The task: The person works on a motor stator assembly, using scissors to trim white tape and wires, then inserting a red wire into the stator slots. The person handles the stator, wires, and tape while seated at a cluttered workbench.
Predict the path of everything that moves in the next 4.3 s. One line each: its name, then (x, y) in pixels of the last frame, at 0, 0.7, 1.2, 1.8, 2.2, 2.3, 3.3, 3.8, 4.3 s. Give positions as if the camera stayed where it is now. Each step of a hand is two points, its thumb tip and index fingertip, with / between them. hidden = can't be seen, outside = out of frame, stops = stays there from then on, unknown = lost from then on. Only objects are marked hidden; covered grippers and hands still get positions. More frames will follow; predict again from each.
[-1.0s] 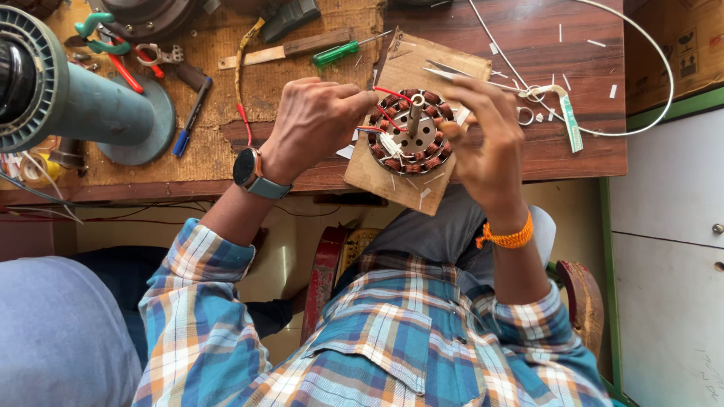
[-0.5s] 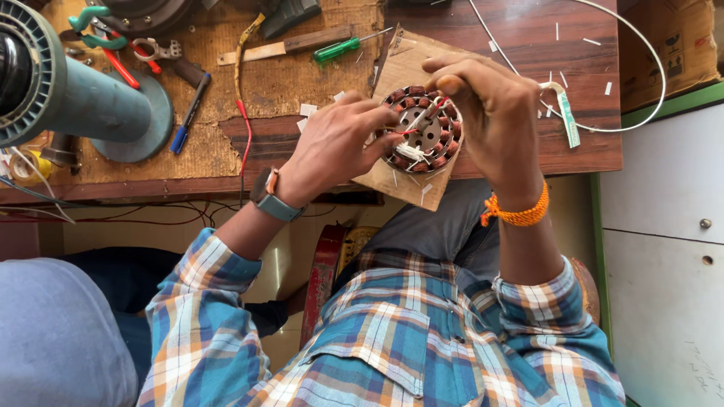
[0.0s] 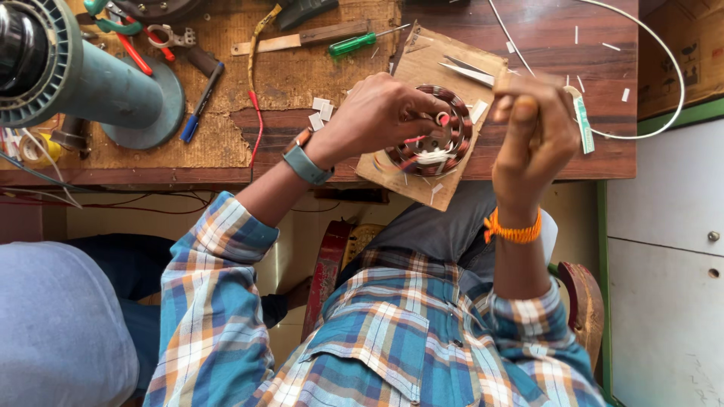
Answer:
copper-wound motor stator: (431, 131) (428, 131) (431, 132) (427, 136) (428, 135) (429, 133) (428, 120) (427, 111) (422, 100)
red wire: (442, 119) (485, 130) (483, 164) (434, 163) (443, 170) (440, 166) (485, 114) (492, 76) (476, 66)
left hand: (435, 129)/(445, 113) (434, 138)/(437, 114) (447, 140)/(454, 128) (431, 141)/(447, 130) (426, 142)/(443, 128) (428, 140)/(443, 127) (384, 112)/(376, 67) (330, 138)/(356, 97) (436, 128)/(401, 63)
right hand: (512, 88)/(495, 83) (460, 140)/(465, 128) (420, 183)/(426, 161) (447, 164)/(447, 154) (445, 153)/(450, 141) (445, 156)/(446, 142) (441, 126)/(449, 116) (445, 116)/(455, 107) (439, 105)/(453, 96)

